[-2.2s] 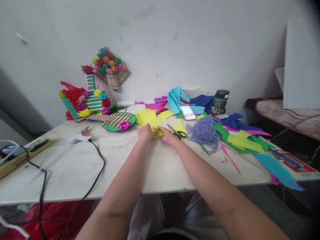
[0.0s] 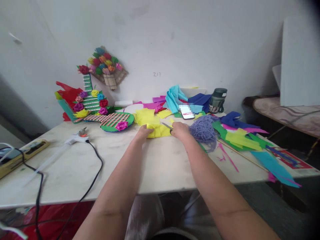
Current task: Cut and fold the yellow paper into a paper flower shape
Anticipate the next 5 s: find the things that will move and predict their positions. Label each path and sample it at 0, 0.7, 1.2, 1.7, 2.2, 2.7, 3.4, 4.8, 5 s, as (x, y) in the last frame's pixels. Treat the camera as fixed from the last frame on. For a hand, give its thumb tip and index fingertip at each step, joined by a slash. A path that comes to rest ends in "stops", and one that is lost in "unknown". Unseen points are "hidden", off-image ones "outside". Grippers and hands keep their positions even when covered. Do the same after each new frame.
black-handled scissors: (170, 128) (167, 126) (163, 130) (161, 130) (160, 130) stops
folded yellow paper sheet: (156, 131) (146, 120) (147, 120) (148, 122) stops
left hand: (156, 129)/(155, 127) (142, 122)/(140, 118) (146, 122)/(144, 118) (148, 123)/(147, 117) stops
right hand: (174, 131)/(173, 128) (166, 127)/(169, 131) (162, 130)/(165, 134) (159, 130)/(163, 134) (158, 130)/(162, 134) (157, 130)/(162, 134) stops

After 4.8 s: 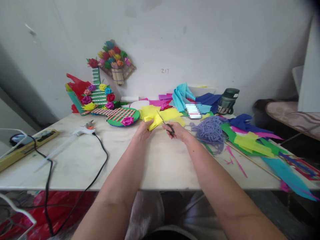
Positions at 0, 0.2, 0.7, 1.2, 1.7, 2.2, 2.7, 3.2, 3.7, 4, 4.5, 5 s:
black-handled scissors: (167, 127) (167, 126) (167, 127) (167, 127) (167, 126) (167, 126) (166, 126) (179, 120) (185, 127) (183, 129) (182, 132) (182, 132)
folded yellow paper sheet: (154, 120) (154, 120) (154, 121) (155, 121) (154, 121) (155, 122) (152, 123) (149, 121) (153, 121) (154, 120) (159, 124) (160, 121)
left hand: (154, 121)/(153, 116) (154, 120)/(153, 116) (155, 121)/(154, 116) (156, 122)/(156, 117) (155, 122)/(155, 117) (157, 123)/(157, 117) (153, 123)/(152, 118) (150, 119)/(149, 117) (149, 116)/(151, 116) (146, 114)/(153, 116) (151, 115)/(159, 118) (151, 117)/(155, 116)
right hand: (162, 125)/(165, 130) (161, 126)/(165, 130) (162, 125)/(164, 129) (162, 123)/(164, 129) (160, 124)/(164, 129) (161, 124)/(165, 128) (160, 127)/(164, 129) (175, 121)/(179, 120) (186, 129)/(189, 125) (183, 128)/(186, 125) (165, 123)/(168, 126) (170, 120)/(173, 124)

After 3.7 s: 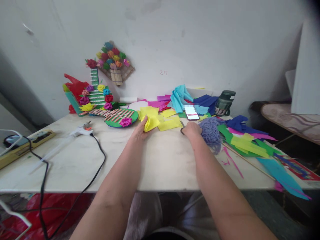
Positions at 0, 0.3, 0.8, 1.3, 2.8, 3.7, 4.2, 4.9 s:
folded yellow paper sheet: (151, 122) (152, 121) (157, 125) (159, 122) (170, 121) (168, 121) (169, 119) (164, 122)
small yellow paper rectangle: hidden hidden hidden hidden (153, 123) (156, 134) (157, 137) (157, 137)
left hand: (147, 117)/(150, 117) (145, 115)/(152, 118) (150, 117)/(158, 119) (150, 118)/(154, 118) (141, 121)/(139, 114) (162, 128)/(158, 129) (162, 123)/(159, 122) (157, 126)/(154, 116)
right hand: (184, 130)/(187, 127) (181, 129)/(184, 127) (164, 124)/(166, 127) (168, 122)/(171, 125) (182, 118)/(180, 119) (183, 118)/(182, 118) (185, 116)/(184, 118) (176, 119)/(178, 120)

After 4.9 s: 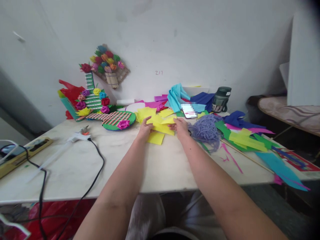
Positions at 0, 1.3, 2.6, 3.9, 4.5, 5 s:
left hand: (154, 127)/(151, 117) (153, 131)/(158, 120) (153, 124)/(152, 117) (157, 122)/(148, 108) (156, 124)/(151, 110) (156, 125)/(155, 120)
right hand: (173, 119)/(175, 119) (170, 126)/(171, 124) (170, 123)/(171, 122) (170, 123)/(171, 121) (169, 123)/(170, 121) (167, 123)/(170, 119)

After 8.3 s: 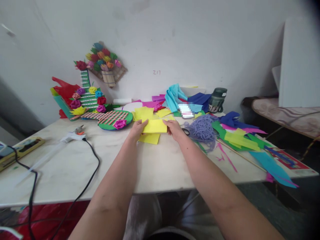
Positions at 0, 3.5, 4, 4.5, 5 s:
right hand: (163, 121)/(167, 126) (162, 121)/(161, 122) (161, 122)/(163, 127) (163, 121)/(167, 128) (164, 119)/(166, 124)

